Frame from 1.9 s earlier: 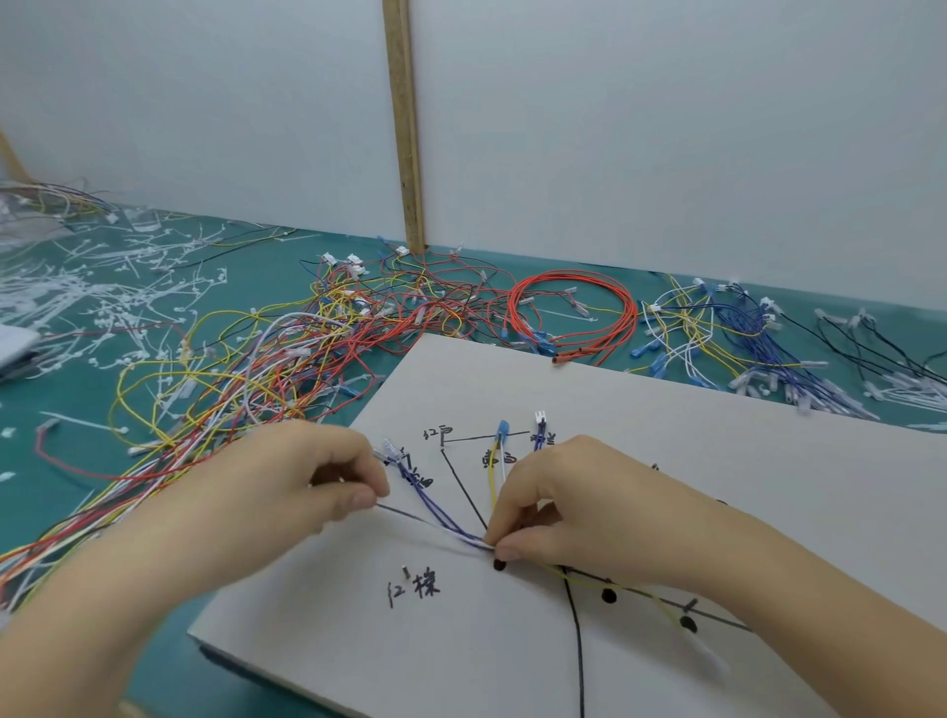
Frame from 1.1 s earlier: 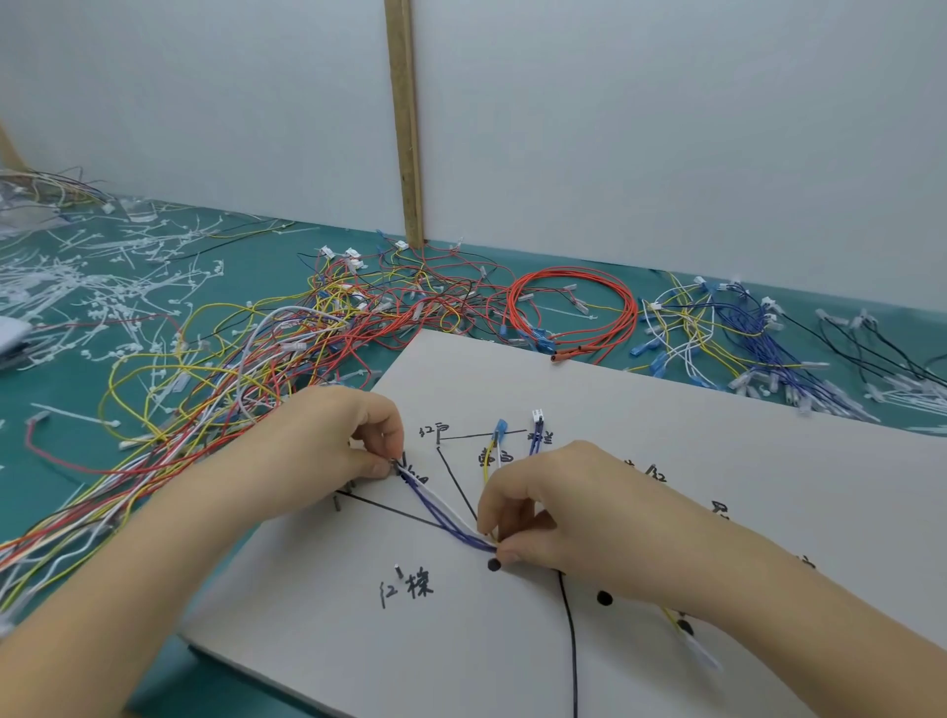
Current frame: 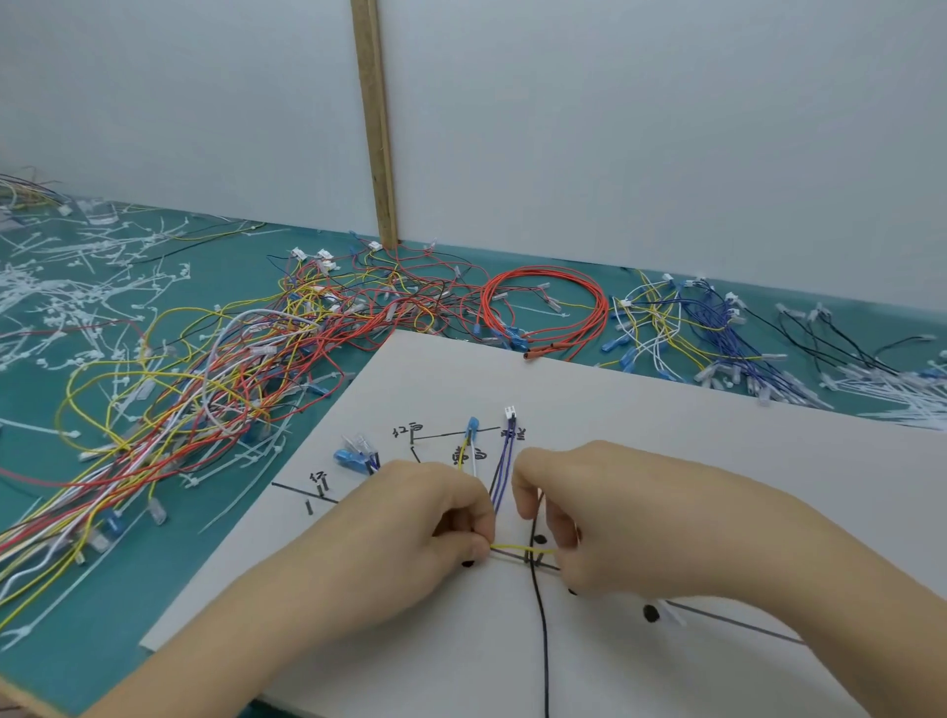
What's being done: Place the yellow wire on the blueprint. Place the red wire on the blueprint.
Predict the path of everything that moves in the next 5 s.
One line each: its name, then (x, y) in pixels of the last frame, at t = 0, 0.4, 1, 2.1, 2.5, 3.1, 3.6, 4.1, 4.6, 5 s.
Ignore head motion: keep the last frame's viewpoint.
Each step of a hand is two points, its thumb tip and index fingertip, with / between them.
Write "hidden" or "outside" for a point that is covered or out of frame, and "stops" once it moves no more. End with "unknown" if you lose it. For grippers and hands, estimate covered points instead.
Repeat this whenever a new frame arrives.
yellow and white wire with blue connectors: (507, 549) (521, 568) (543, 560) (542, 567) (542, 565) (544, 558) (544, 561) (481, 549) stops
left hand: (483, 533)/(486, 548) (498, 545)/(505, 556) (530, 548)/(578, 520) (536, 551)/(580, 523) (540, 543)/(586, 502) (546, 525)/(577, 484) (537, 520)/(577, 495) (534, 357)/(546, 363) (501, 299)/(481, 305) (560, 336)/(552, 342)
right hand: (539, 543)/(511, 507) (572, 547)/(581, 558) (538, 462)/(534, 447) (543, 464)/(522, 472) (543, 465)/(524, 471) (546, 476)/(526, 473) (540, 475)/(518, 470) (592, 387)/(576, 386) (618, 381)/(603, 391) (614, 392)/(598, 404)

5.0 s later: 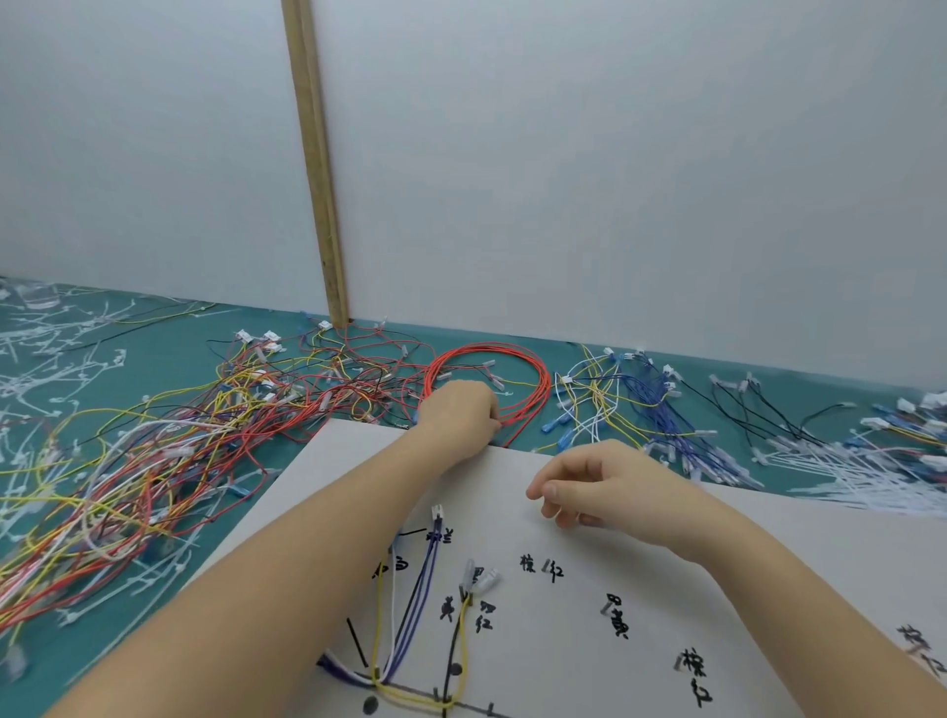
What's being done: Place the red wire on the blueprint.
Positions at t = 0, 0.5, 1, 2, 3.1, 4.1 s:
single red wire with blue connector: hidden hidden hidden (517, 303) (491, 418) (550, 346)
left hand: (498, 419)/(492, 424) (525, 406)/(519, 422) (439, 374)/(432, 368) (434, 257)/(451, 243) (504, 374)/(506, 384) (534, 290)/(536, 292)
right hand: (540, 486)/(524, 501) (556, 445)/(539, 440) (558, 472)/(539, 473) (566, 469)/(542, 471) (565, 467)/(541, 471) (546, 442)/(523, 460)

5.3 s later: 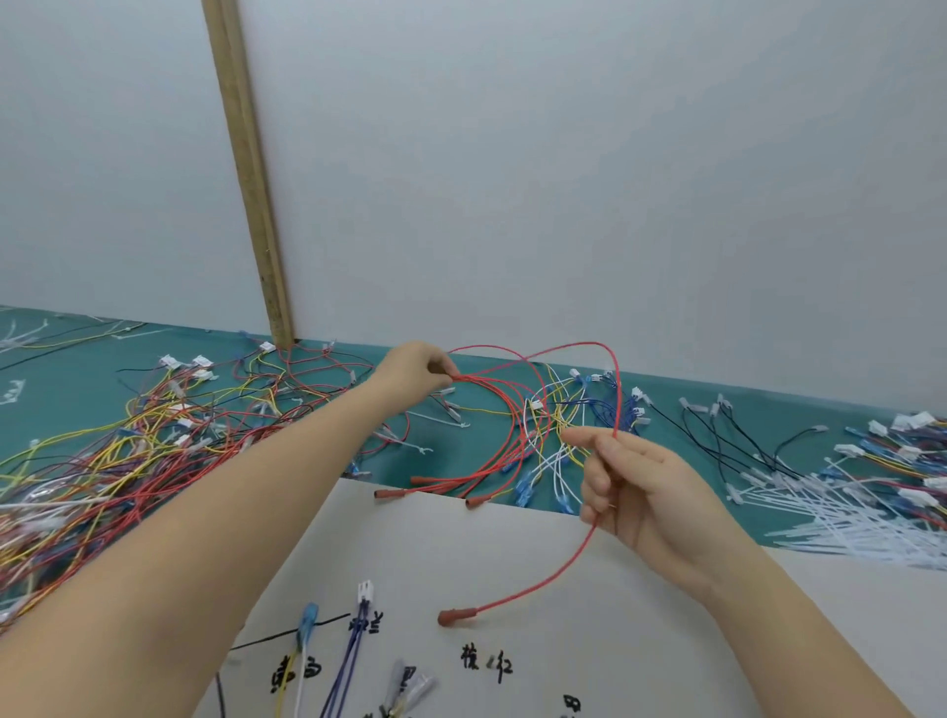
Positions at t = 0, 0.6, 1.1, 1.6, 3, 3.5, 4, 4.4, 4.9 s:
single red wire with blue connector: (610, 351) (507, 237) (408, 370) (621, 299) (720, 258) (752, 319) (753, 538) (918, 695) outside
left hand: (443, 381)/(455, 378) (462, 377)/(459, 371) (445, 379)/(458, 384) (418, 352)/(434, 369) (477, 579)/(521, 586) (489, 606)/(497, 533) (495, 638)/(498, 520) (432, 542)/(451, 517) (437, 536)/(448, 540)
right hand: (589, 439)/(558, 444) (478, 338)/(510, 309) (425, 382)/(417, 344) (554, 255)/(534, 259) (517, 496)/(510, 485) (520, 492)/(526, 478) (490, 481)/(512, 483) (485, 511)/(478, 497) (471, 516)/(469, 512)

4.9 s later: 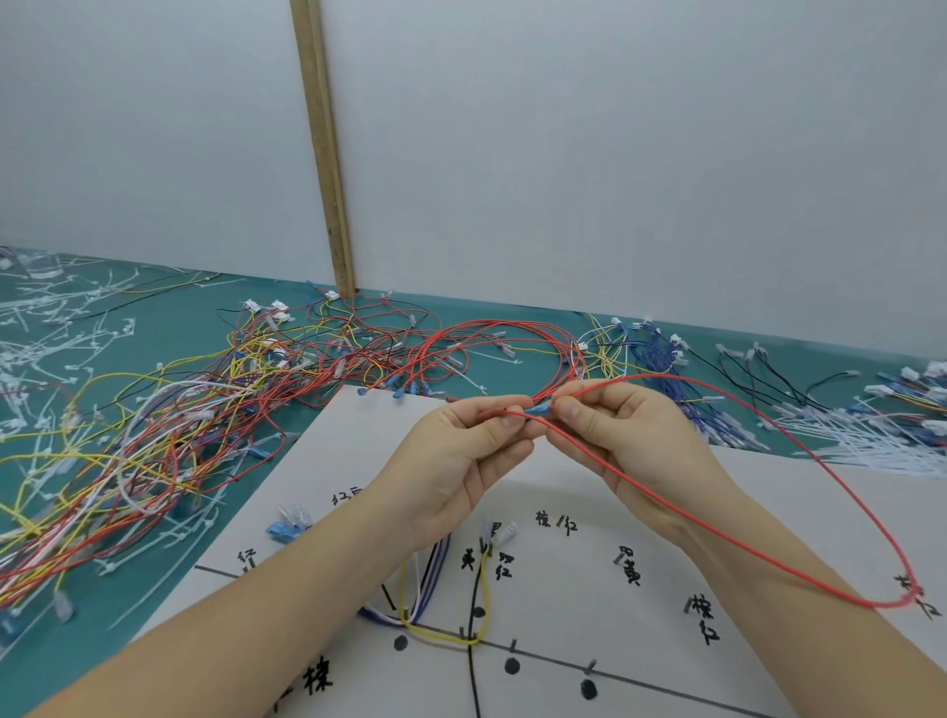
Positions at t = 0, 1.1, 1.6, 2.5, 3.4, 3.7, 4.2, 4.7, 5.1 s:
single red wire with blue connector: (910, 592) (797, 416) (685, 384) (678, 379) (649, 418) (673, 381) (680, 461) (875, 478) (762, 528)
left hand: (521, 420)/(539, 412) (414, 393)/(421, 373) (381, 395)/(398, 352) (409, 372)/(417, 354) (357, 341)/(382, 325) (417, 401)/(433, 355) (451, 421)/(472, 374) (492, 416)/(522, 428) (419, 441)/(429, 446)
right hand: (548, 405)/(550, 399) (687, 376)/(612, 383) (675, 392)/(657, 363) (672, 392)/(649, 375) (650, 420)/(627, 404) (665, 375)/(654, 337) (497, 465)/(491, 450) (520, 465)/(524, 485) (482, 468)/(482, 483)

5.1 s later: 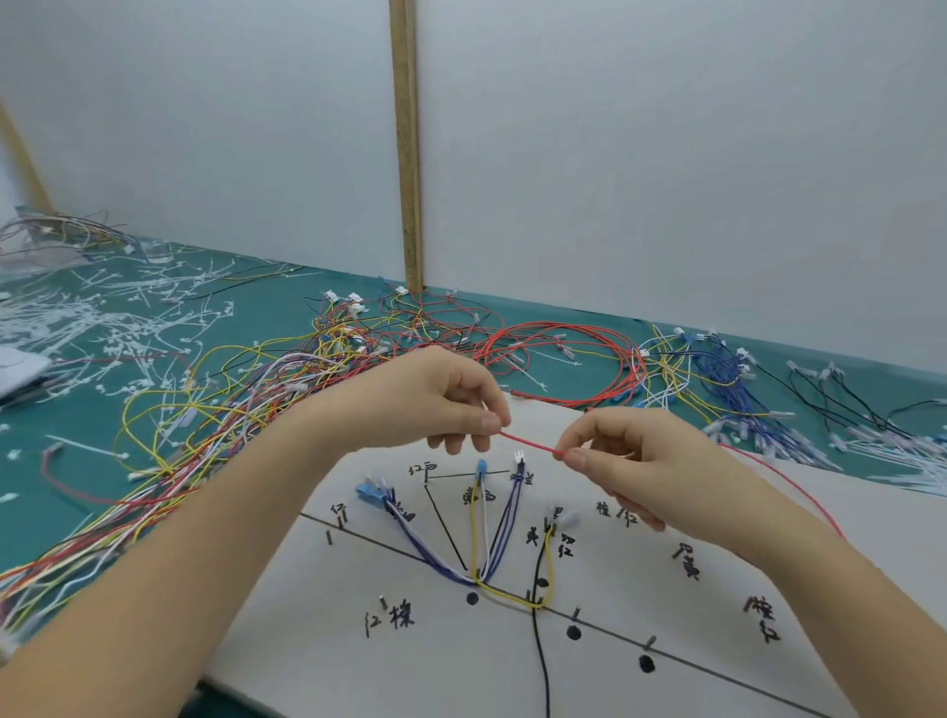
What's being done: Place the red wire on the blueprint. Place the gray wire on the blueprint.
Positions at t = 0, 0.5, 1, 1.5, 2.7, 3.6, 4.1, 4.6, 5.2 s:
single red wire with blue connector: (836, 529) (760, 580) (749, 611) (596, 640) (777, 678) (757, 682) (484, 541) stops
left hand: (496, 423)/(507, 427) (332, 503)/(348, 499) (336, 514)/(344, 516) (421, 546)/(436, 557) (650, 638)/(659, 622) (667, 627)/(680, 637) (575, 361)/(585, 378) (415, 346)/(415, 346) (435, 335)/(421, 348)
right hand: (556, 451)/(555, 464) (435, 531)/(423, 538) (435, 558)/(406, 560) (593, 630)/(565, 621) (884, 695)/(884, 691) outside/(908, 717) (707, 470)/(698, 475) (629, 458)/(624, 472) (628, 453)/(623, 468)

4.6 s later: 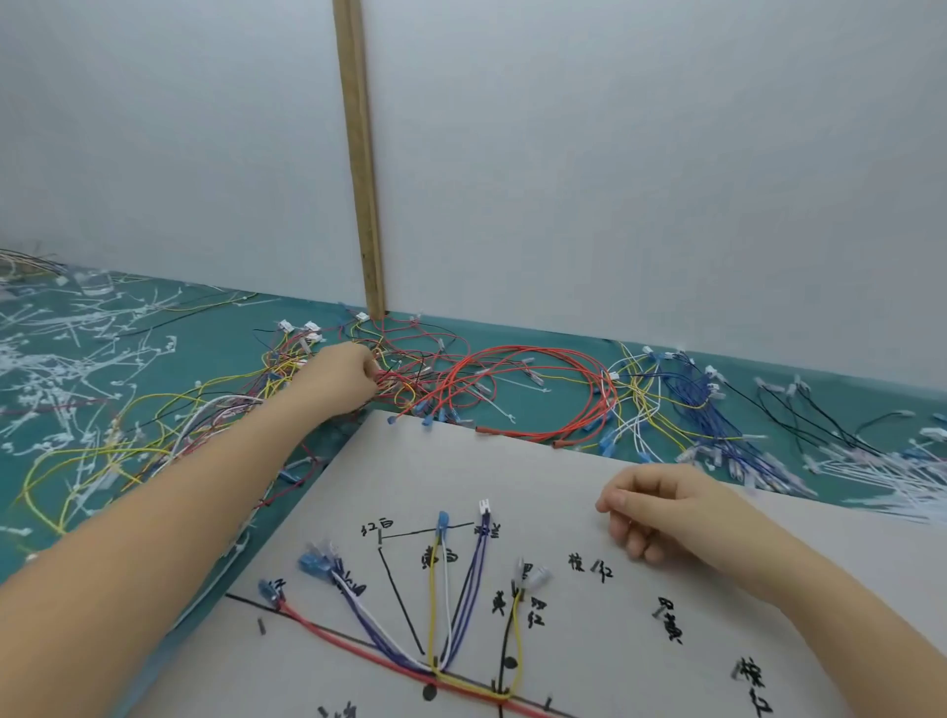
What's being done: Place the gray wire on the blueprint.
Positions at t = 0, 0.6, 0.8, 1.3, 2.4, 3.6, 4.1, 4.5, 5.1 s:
gray and red wire pair: hidden hidden hidden (383, 366) (545, 471) (651, 520) (643, 600) (645, 611) (580, 578)
left hand: (372, 382)/(372, 381) (392, 370)/(377, 385) (393, 354)/(390, 371) (376, 377)/(379, 356) (617, 394)/(632, 382) (523, 412)/(513, 412) (628, 415)/(618, 426) (651, 461)/(634, 478) (570, 357)/(594, 320)
right hand: (601, 501)/(596, 518) (600, 494)/(596, 512) (600, 493)/(596, 511) (600, 493)/(595, 511) (649, 417)/(588, 456) (702, 447)/(671, 475) (659, 433)/(620, 411) (635, 450)/(637, 428) (655, 442)/(652, 443)

